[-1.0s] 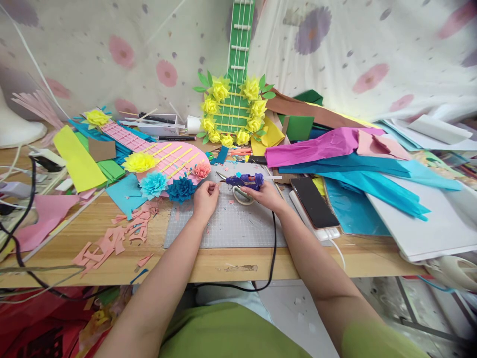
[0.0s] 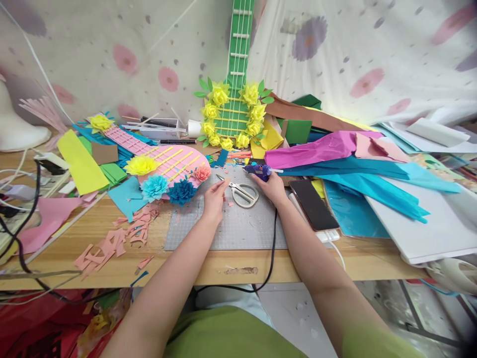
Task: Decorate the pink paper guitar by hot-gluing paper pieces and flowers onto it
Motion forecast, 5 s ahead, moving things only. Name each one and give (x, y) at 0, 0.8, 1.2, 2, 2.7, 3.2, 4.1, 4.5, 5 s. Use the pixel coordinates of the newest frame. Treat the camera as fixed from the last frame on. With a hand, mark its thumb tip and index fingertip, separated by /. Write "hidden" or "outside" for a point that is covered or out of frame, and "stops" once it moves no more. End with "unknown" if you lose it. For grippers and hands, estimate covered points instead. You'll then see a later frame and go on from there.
small pink paper leaf: (224, 183) (224, 179) (222, 179) (226, 178) (211, 179) (208, 178) (210, 177) hidden hidden
left hand: (231, 179)/(226, 181) (225, 177)/(224, 178) (224, 174)/(222, 179) (218, 179)/(211, 154) (205, 173)/(202, 149) (206, 174)/(203, 150) (211, 182)/(206, 153) (206, 178)/(211, 151) (204, 181)/(209, 154)
right hand: (252, 175)/(260, 171) (223, 178)/(228, 178) (220, 177)/(225, 176) (226, 175)/(231, 174) (213, 182)/(216, 175) (208, 180)/(214, 174) (213, 175)/(215, 172) (212, 176)/(215, 173) (215, 173)/(217, 170)

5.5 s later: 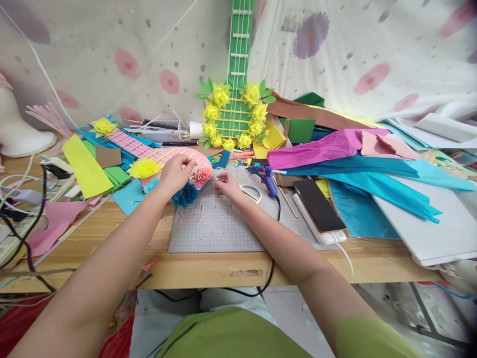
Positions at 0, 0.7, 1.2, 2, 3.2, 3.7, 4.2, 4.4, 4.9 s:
blue hot glue gun: (264, 175) (264, 175) (264, 175) (264, 175) (261, 184) stops
small pink paper leaf: hidden hidden hidden (188, 162) (228, 189) stops
left hand: (195, 161)/(195, 166) (185, 165)/(183, 165) (192, 168)/(195, 162) (186, 165)/(188, 161) (229, 190)/(226, 186) stops
right hand: (214, 183)/(218, 177) (203, 182)/(206, 158) (231, 183)/(227, 181) (256, 199)/(256, 197) (255, 191)/(259, 195) unknown

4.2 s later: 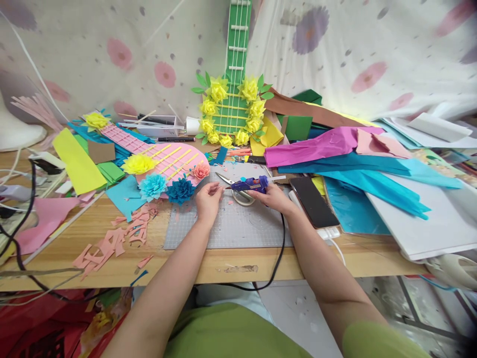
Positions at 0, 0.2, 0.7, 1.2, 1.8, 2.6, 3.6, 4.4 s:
blue hot glue gun: (254, 184) (254, 184) (255, 183) (260, 173) stops
small pink paper leaf: (223, 188) (223, 188) (223, 188) (223, 187) (221, 188) (212, 176) (211, 182) (212, 186)
left hand: (223, 187)/(221, 183) (222, 187)/(221, 184) (223, 187)/(221, 184) (225, 188)/(222, 184) (224, 186)/(219, 183) (212, 177)/(204, 171) (213, 174)/(198, 173) (198, 180)/(197, 184)
right hand: (247, 192)/(248, 190) (247, 191)/(247, 190) (248, 190)/(246, 186) (253, 177)/(256, 176) (265, 172)/(283, 160) (212, 176)/(215, 178) (211, 178)/(216, 179) (212, 185)/(220, 181)

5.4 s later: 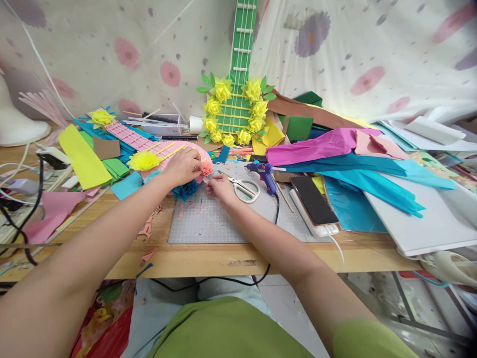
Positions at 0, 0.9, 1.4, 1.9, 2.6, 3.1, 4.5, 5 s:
small pink paper leaf: hidden hidden hidden hidden hidden hidden (189, 165) (186, 153)
left hand: (201, 171)/(200, 172) (200, 172)/(199, 174) (201, 175)/(201, 172) (203, 173)/(207, 165) (204, 172)/(209, 166) (191, 160)/(192, 150) (193, 166)/(185, 166) (189, 154)/(187, 156)

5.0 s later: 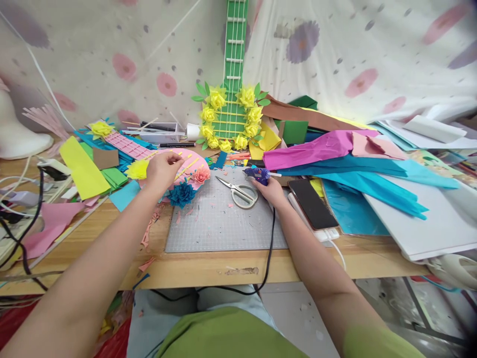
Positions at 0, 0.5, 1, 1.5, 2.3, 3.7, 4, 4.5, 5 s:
blue hot glue gun: (259, 175) (263, 177) (253, 184) (252, 184) (262, 176) stops
small pink paper leaf: (183, 161) (225, 189) (223, 191) (223, 191) (223, 192) (220, 178) (222, 176) (226, 181) (221, 182)
left hand: (185, 162)/(184, 163) (228, 188)/(225, 192) (224, 188)/(221, 193) (224, 188)/(221, 193) (225, 190)/(222, 195) (220, 178)/(220, 178) (225, 177)/(224, 175) (193, 163)/(194, 160) (190, 180)/(191, 179)
right hand: (253, 181)/(258, 182) (257, 182)/(258, 189) (245, 192)/(248, 193) (244, 192)/(245, 189) (254, 180)/(254, 189) (219, 176)/(224, 178) (221, 172)/(225, 176) (225, 174)/(230, 176) (220, 181)/(224, 177)

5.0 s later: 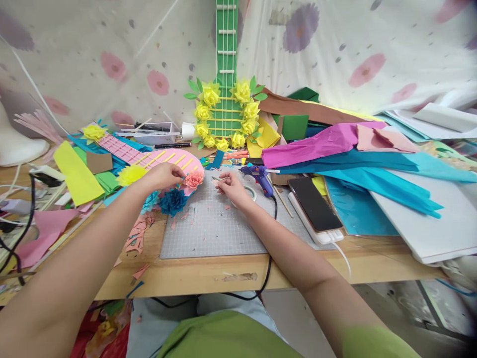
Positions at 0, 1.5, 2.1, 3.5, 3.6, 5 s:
small pink paper leaf: (216, 183) (198, 193) (196, 192) hidden hidden hidden
left hand: (184, 183)/(185, 181) (194, 183)/(200, 170) (193, 183)/(200, 170) (194, 194)/(201, 169) (195, 192)/(202, 169) (188, 192)/(192, 191)
right hand: (216, 182)/(220, 178) (194, 192)/(203, 191) (194, 192)/(203, 190) (205, 196)/(204, 186) (206, 197)/(204, 186) (191, 189)/(187, 182)

